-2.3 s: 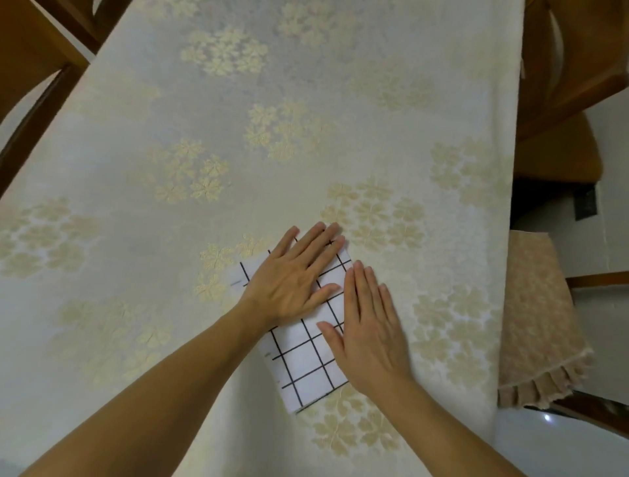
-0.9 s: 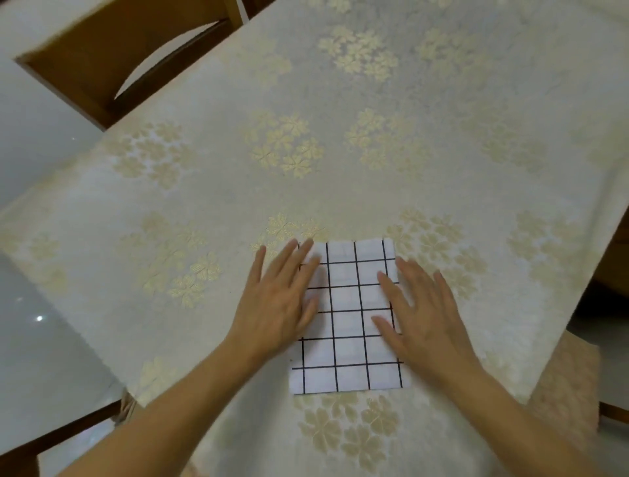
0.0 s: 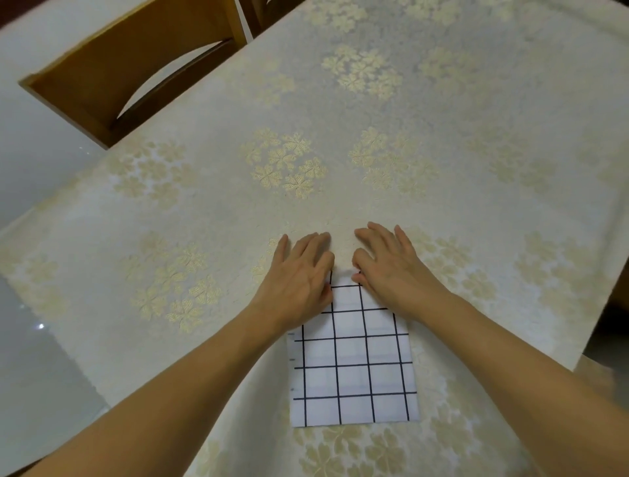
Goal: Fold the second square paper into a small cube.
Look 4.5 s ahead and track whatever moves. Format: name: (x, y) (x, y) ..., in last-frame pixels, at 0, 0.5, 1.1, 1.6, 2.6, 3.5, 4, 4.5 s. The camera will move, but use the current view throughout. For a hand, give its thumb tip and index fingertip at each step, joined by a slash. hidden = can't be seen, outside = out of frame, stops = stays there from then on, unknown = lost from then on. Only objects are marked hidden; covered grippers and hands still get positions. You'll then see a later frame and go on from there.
white folded sheet with black grid pattern: (352, 344) (352, 340) (369, 386) (356, 391) (345, 385) (351, 396) (347, 390) (350, 402)
left hand: (327, 282)/(322, 266) (326, 283)/(330, 268) (331, 398)/(342, 381) (338, 444)/(335, 427) (339, 387)/(321, 333) (289, 379)/(270, 379) (295, 372)/(281, 374) (286, 373)/(285, 389)
right hand: (356, 274)/(364, 267) (355, 280)/(345, 261) (391, 385)/(368, 366) (388, 430)/(374, 407) (351, 380)/(366, 324) (409, 365)/(418, 359) (399, 354)/(407, 364) (405, 361)/(406, 366)

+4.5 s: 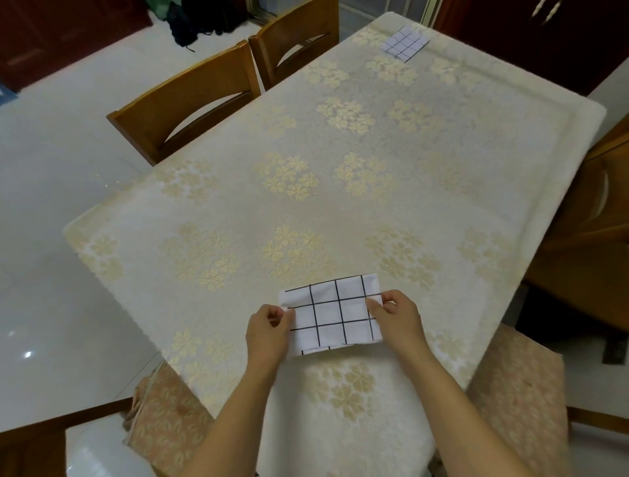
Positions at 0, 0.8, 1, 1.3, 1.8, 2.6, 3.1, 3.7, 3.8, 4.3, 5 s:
white folded sheet with black grid pattern: (331, 315) (359, 345) (384, 367) (434, 417) outside outside hidden hidden hidden outside outside
left hand: (288, 311)/(287, 322) (302, 319)/(315, 328) (324, 339)/(332, 358) (367, 392)/(376, 426) outside unknown
right hand: (370, 300)/(371, 304) (412, 332)/(405, 332) (438, 350)/(431, 353) (502, 377)/(491, 401) (401, 450)/(400, 471) outside unknown

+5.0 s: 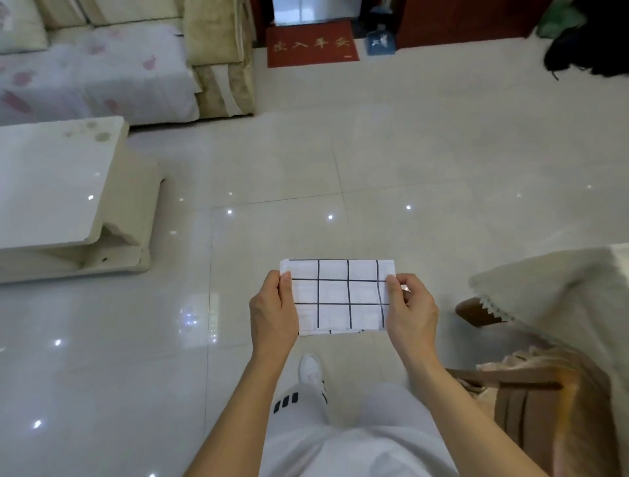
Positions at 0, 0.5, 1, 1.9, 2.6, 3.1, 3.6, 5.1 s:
white folded sheet with black grid pattern: (338, 296) (370, 226) (471, 134) (560, 73) outside outside outside outside
left hand: (284, 274)/(286, 300) (328, 199)/(326, 219) (436, 106)/(434, 121) (533, 50)/(529, 59) (628, 35)/(615, 43) outside outside outside
right hand: (394, 278)/(387, 288) (421, 220)/(412, 227) (517, 138)/(507, 145) (605, 81)/(593, 87) outside outside outside outside

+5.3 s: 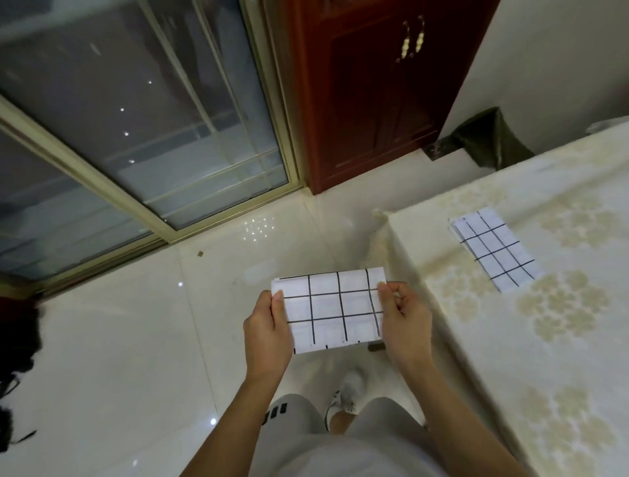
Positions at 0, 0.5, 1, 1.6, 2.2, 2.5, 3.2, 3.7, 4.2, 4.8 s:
white folded sheet with black grid pattern: (330, 310) (389, 266) (457, 242) (505, 241) (506, 248) (512, 244) (499, 252) stops
left hand: (276, 294)/(285, 308) (354, 229)/(353, 246) (443, 197)/(430, 211) (490, 201)/(480, 204) (496, 213)/(484, 211) (500, 209)/(502, 206) (470, 240)/(476, 241) (457, 245)/(469, 239) (450, 255)/(463, 243) (447, 253)/(458, 240)
right hand: (386, 285)/(379, 300) (446, 265)/(436, 270) (512, 262)/(500, 261) (557, 271)/(548, 273) (553, 278)/(543, 284) (552, 281)/(554, 281) (493, 283)/(509, 277) (482, 281)/(511, 276) (483, 277)/(507, 282) (464, 282)/(494, 287)

